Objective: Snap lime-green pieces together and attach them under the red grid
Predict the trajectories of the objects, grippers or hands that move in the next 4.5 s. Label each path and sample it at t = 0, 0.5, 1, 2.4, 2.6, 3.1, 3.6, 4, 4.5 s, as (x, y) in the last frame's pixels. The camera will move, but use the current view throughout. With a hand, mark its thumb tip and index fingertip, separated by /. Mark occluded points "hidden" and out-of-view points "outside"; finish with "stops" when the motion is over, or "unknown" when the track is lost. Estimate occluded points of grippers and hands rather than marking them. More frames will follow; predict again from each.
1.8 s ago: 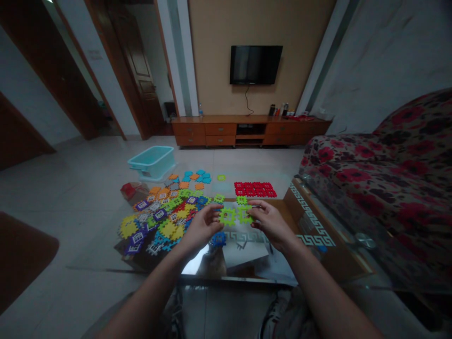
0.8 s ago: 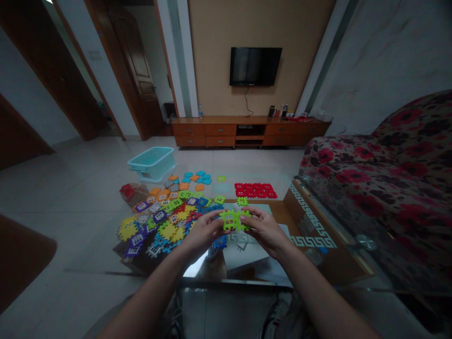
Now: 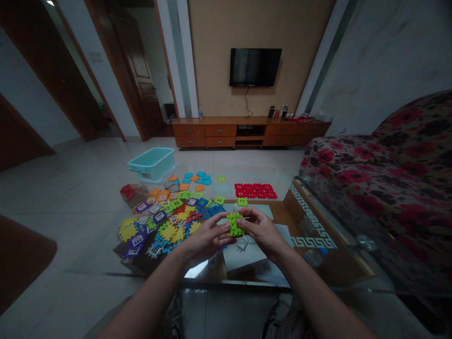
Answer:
lime-green square snap piece: (234, 224) (230, 224) (232, 225) (234, 225) (234, 225) (230, 228) (228, 224) (224, 219) (224, 220)
lime-green square snap piece: (237, 224) (233, 224) (234, 225) (235, 225) (235, 225) (232, 228) (229, 224) (225, 219) (225, 220)
left hand: (231, 226)/(232, 216) (228, 220)/(227, 218) (232, 225)/(228, 219) (236, 230)/(232, 224) (237, 233)/(234, 229) (234, 231)/(231, 234) (232, 223)/(227, 230) (228, 219)/(223, 227) (229, 220)/(222, 228)
right hand: (238, 220)/(240, 214) (236, 220)/(234, 210) (235, 236)/(230, 214) (236, 236)/(231, 216) (239, 236)/(232, 217) (236, 237)/(231, 220) (232, 235)/(232, 210) (233, 230)/(234, 226) (233, 230)/(234, 228)

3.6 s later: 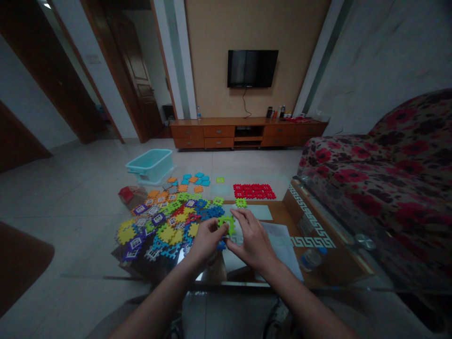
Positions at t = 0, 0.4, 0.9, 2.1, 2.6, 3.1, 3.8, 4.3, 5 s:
lime-green square snap piece: (227, 225) (223, 220) (222, 221) (226, 220) (254, 198) (253, 200) stops
lime-green square snap piece: (227, 225) (223, 220) (223, 221) (227, 220) (254, 197) (253, 199) (252, 202) stops
left hand: (230, 224)/(226, 231) (227, 221)/(221, 228) (227, 221)/(221, 229) (229, 222)/(224, 224) (243, 302)/(244, 291) (243, 315)/(242, 291) (245, 309)/(242, 288) (245, 306)/(242, 288) (245, 305)/(242, 290)
right hand: (231, 237)/(230, 211) (232, 231)/(232, 227) (232, 231)/(233, 229) (238, 230)/(234, 227) (260, 204)/(261, 203) (258, 204)/(259, 204) stops

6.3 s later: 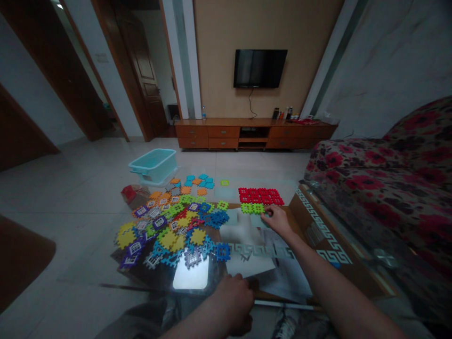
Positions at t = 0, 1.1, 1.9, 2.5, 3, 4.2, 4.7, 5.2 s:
lime-green square snap piece: (178, 207) (178, 207) (178, 207) (178, 207) hidden (174, 205) (213, 225) (236, 235)
left hand: (252, 325)/(247, 309) (253, 324)/(247, 308) (253, 324)/(246, 307) (238, 290)/(236, 280) (187, 224)/(184, 218) (177, 207)/(173, 199) (216, 223)/(215, 217) (233, 236)/(226, 233)
right hand: (264, 213)/(265, 214) (264, 213)/(265, 213) (263, 214)/(265, 213) (276, 223)/(273, 222) (244, 253)/(243, 251) (246, 252)/(246, 250) (240, 243)/(237, 239) (238, 236)/(238, 238)

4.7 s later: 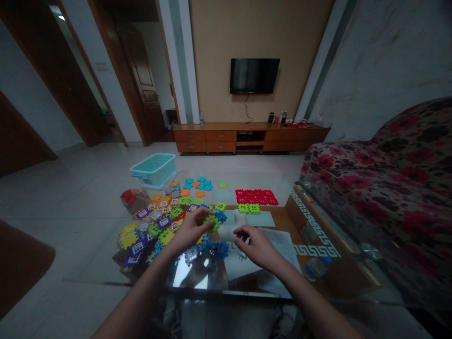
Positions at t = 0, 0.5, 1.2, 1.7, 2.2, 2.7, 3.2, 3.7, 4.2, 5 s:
lime-green square snap piece: (211, 223) (232, 232) (246, 236) (253, 233) (249, 225) (249, 225) (249, 226) (252, 224) (249, 224) (239, 230)
lime-green square snap piece: (174, 213) (174, 213) (174, 213) (174, 213) (174, 213) (179, 213) (185, 215) (213, 227) (225, 235) (236, 235)
left hand: (215, 221)/(213, 216) (230, 231)/(223, 230) (179, 219)/(176, 214) (179, 223)/(175, 223) (182, 222)/(179, 221) (182, 222)/(180, 225) (188, 214)/(186, 212) (213, 228)/(207, 219) (225, 227)/(219, 228) (232, 237)/(236, 225)
right hand: (236, 239)/(234, 235) (234, 232)/(235, 234) (249, 232)/(249, 237) (256, 229)/(256, 233) (250, 223)/(250, 226) (250, 223)/(251, 227) (251, 223)/(251, 228) (249, 227)/(251, 224) (247, 228)/(248, 224) (243, 229)/(244, 224)

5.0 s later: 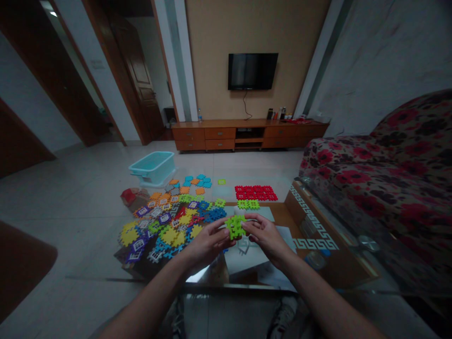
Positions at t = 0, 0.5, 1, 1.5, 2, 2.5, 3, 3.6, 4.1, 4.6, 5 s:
lime-green square snap piece: (239, 225) (236, 230) (230, 233) (233, 236) (233, 237) (233, 237) (234, 236) (233, 237) (232, 239) (230, 235) (226, 227)
lime-green square snap piece: (233, 227) (234, 231) (229, 233) (232, 236) (232, 237) (231, 237) (233, 236) (231, 237) (230, 239) (229, 235) (225, 226)
left hand: (231, 232)/(235, 219) (233, 236)/(233, 222) (232, 232)/(225, 226) (236, 238)/(233, 234) (236, 238)/(234, 234) (235, 238)/(232, 233) (236, 240)/(233, 233) (235, 245)/(232, 245) (232, 241)/(230, 246) (234, 236)/(230, 240) (229, 227)/(226, 230)
right hand: (242, 224)/(243, 219) (239, 228)/(240, 224) (237, 241)/(236, 217) (238, 247)/(232, 227) (238, 248)/(230, 228) (236, 249)/(231, 228) (239, 248)/(233, 229) (241, 247)/(234, 230) (236, 249)/(232, 234) (234, 246)/(232, 225) (237, 236)/(235, 231)

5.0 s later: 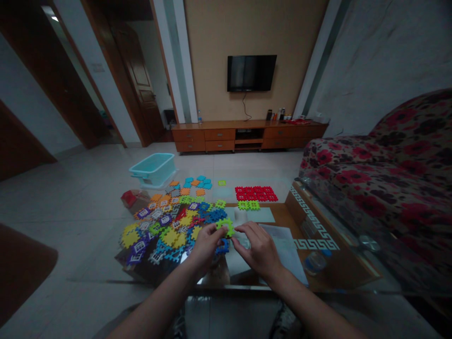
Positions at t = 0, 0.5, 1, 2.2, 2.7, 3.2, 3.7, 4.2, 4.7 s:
lime-green square snap piece: (226, 228) (227, 229) (227, 230) (263, 200) (269, 204) (267, 205) stops
lime-green square snap piece: (225, 227) (226, 229) (227, 229) (263, 200) (269, 204) (267, 204) stops
left hand: (229, 228)/(226, 231) (231, 229)/(226, 234) (231, 230)/(228, 234) (246, 310)/(251, 280) (249, 301)/(249, 285) stops
right hand: (237, 237)/(235, 232) (235, 239)/(235, 237) (238, 239)/(237, 240) (268, 207)/(271, 206) (272, 210)/(274, 209) (272, 209)/(273, 208) stops

